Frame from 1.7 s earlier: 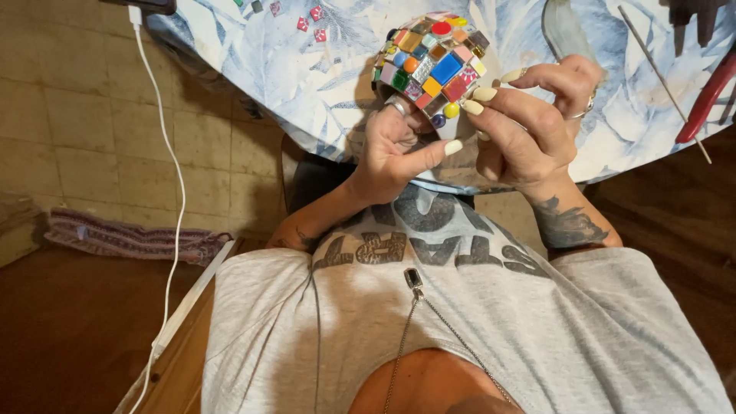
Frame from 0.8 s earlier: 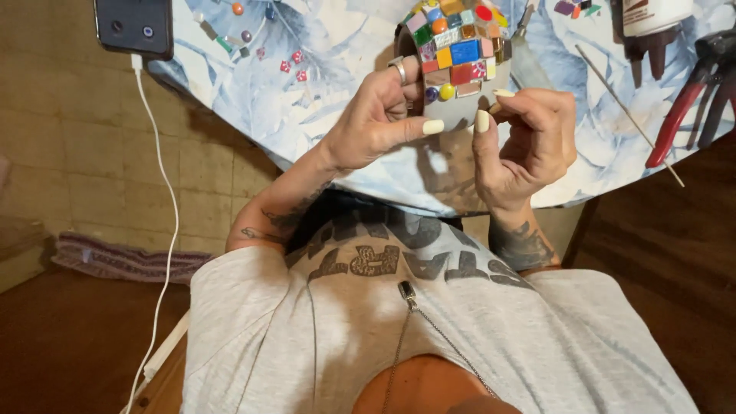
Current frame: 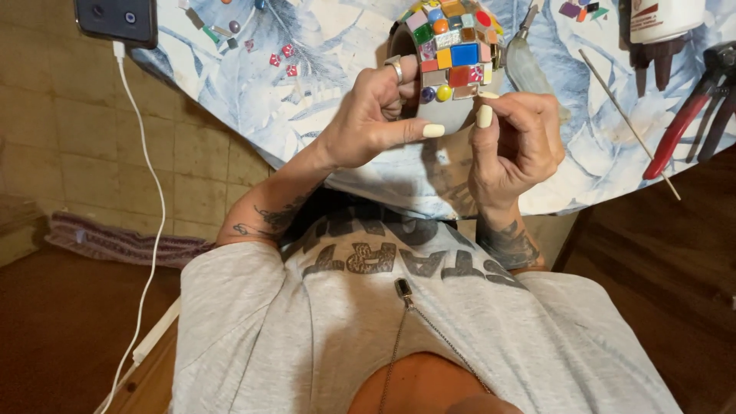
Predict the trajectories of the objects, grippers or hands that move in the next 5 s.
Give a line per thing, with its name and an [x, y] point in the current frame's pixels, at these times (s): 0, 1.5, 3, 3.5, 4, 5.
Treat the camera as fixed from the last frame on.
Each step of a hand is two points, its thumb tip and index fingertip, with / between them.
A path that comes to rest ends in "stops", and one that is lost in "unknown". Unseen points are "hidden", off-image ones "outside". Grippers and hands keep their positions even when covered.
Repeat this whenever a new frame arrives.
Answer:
round mosaic-tiled pot: [451, 60] [442, 65] [427, 62] [424, 63] [423, 64] [442, 80]
left hand: [442, 129]/[454, 77] [439, 128]/[449, 82] [420, 130]/[435, 103] [424, 131]/[442, 93] [423, 130]/[440, 98] [429, 149]/[448, 101]
right hand: [488, 111]/[488, 99] [487, 109]/[484, 101] [427, 131]/[419, 112] [424, 138]/[419, 110] [422, 140]/[419, 110] [502, 119]/[492, 100]

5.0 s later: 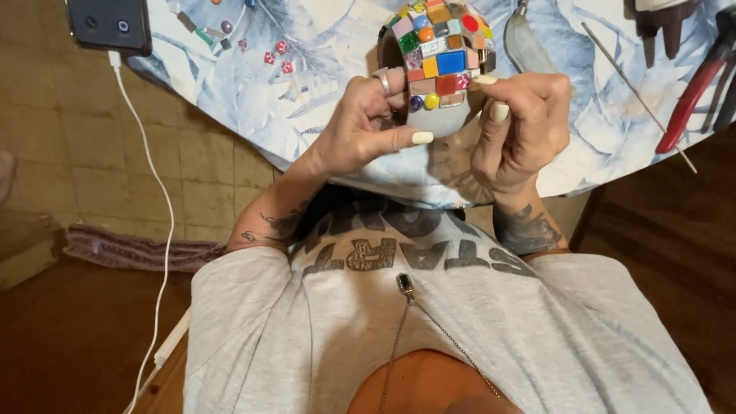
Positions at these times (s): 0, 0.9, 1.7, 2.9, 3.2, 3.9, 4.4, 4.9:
round mosaic-tiled pot: [438, 64] [434, 66] [424, 67] [421, 65] [420, 66] [428, 69] stops
right hand: [502, 100]/[491, 82] [506, 115]/[494, 99] [457, 99]/[458, 102] [461, 121]/[447, 92] [456, 120]/[446, 92] [480, 172]/[468, 143] [475, 164]/[471, 138] [464, 153]/[469, 134]

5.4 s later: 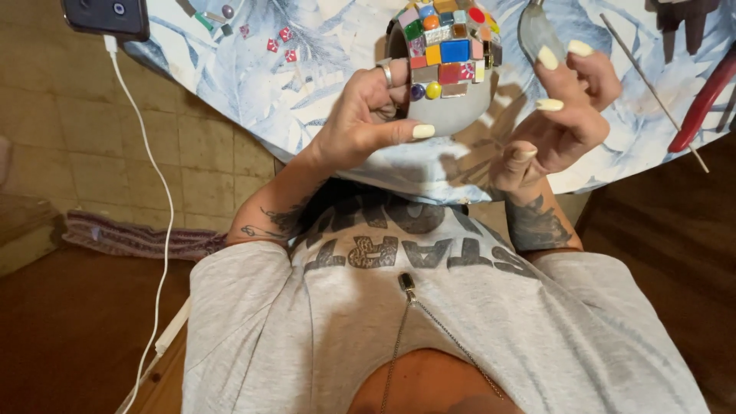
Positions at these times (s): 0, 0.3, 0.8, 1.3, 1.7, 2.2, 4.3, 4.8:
round mosaic-tiled pot: [445, 62] [446, 62] [440, 55] [447, 62] [439, 57] [437, 58] [436, 46] [434, 49]
glass cutter with translucent handle: [537, 32] [537, 32] [537, 32] [537, 32] [539, 24] [575, 29] [602, 72] [602, 72]
left hand: [431, 131]/[453, 77] [432, 128]/[451, 75] [423, 132]/[422, 56] [428, 140]/[439, 60] [424, 135]/[433, 62] [423, 136]/[433, 63] [424, 123]/[435, 55] [419, 122]/[428, 58]
right hand: [523, 149]/[544, 112] [528, 143]/[546, 104] [534, 149]/[556, 100] [549, 79]/[549, 50] [547, 40]/[562, 23] [584, 42]/[601, 33] unknown

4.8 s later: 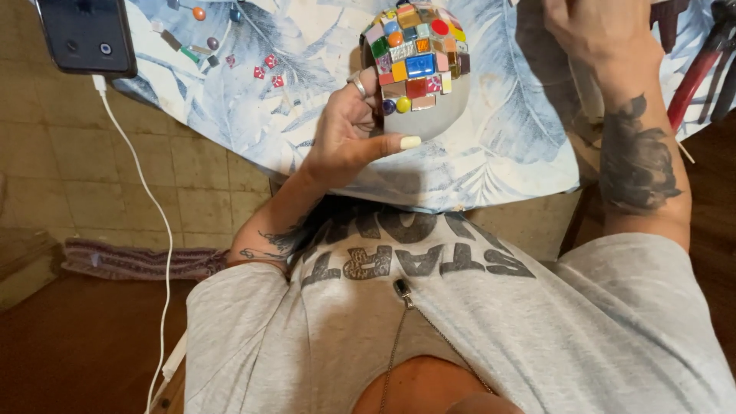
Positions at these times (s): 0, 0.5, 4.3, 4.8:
round mosaic-tiled pot: [417, 70] [414, 74] [413, 74] [447, 83]
left hand: [409, 142]/[413, 78] [411, 145]/[415, 82] [410, 149]/[425, 105] [431, 210]/[423, 102]

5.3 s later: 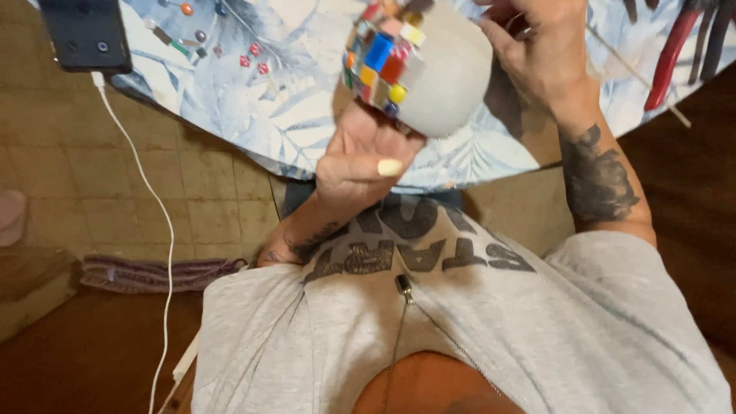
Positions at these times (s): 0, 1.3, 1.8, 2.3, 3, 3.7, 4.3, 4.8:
round mosaic-tiled pot: [419, 67] [378, 40] [391, 41] stops
white glue bottle with brown nozzle: hidden [649, 7] [602, 101] [648, 67] [628, 66] [649, 80] [585, 79] hidden
left hand: [391, 171]/[390, 48] [394, 163]/[384, 59] [415, 171]/[392, 131] [415, 167]/[395, 115] [419, 166]/[409, 85] [419, 164]/[409, 93] [416, 167]/[402, 100] [429, 171]/[398, 56]
right hand: [477, 17]/[488, 5] [717, 1]/outside [585, 167]/[653, 14] [611, 109]/outside [636, 108]/[718, 152] [638, 110]/[664, 113] [670, 122]/[671, 12] unknown

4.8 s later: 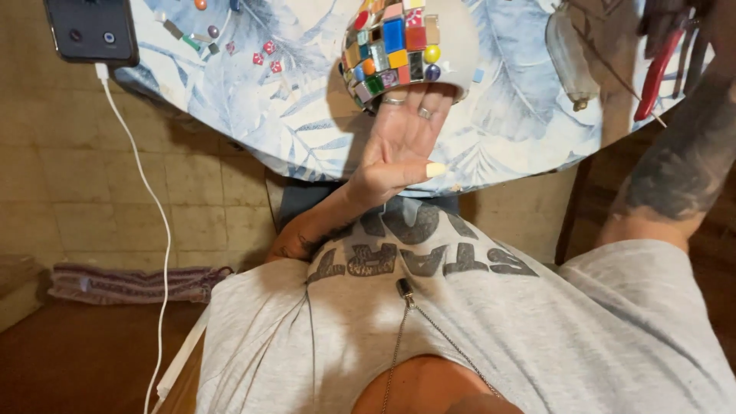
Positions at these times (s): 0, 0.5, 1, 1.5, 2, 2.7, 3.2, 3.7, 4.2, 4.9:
small light blue square tile: [477, 76] [477, 76] [477, 61] [477, 45] [476, 52] [495, 54] [493, 58] [504, 60] [489, 76] [440, 95]
left hand: [439, 177]/[415, 66] [427, 169]/[419, 62] [425, 171]/[419, 74] [418, 167]/[400, 60] [417, 170]/[401, 66] [413, 170]/[401, 70] [418, 167]/[404, 66] [412, 176]/[410, 82] [410, 178]/[412, 81] [421, 180]/[419, 81]

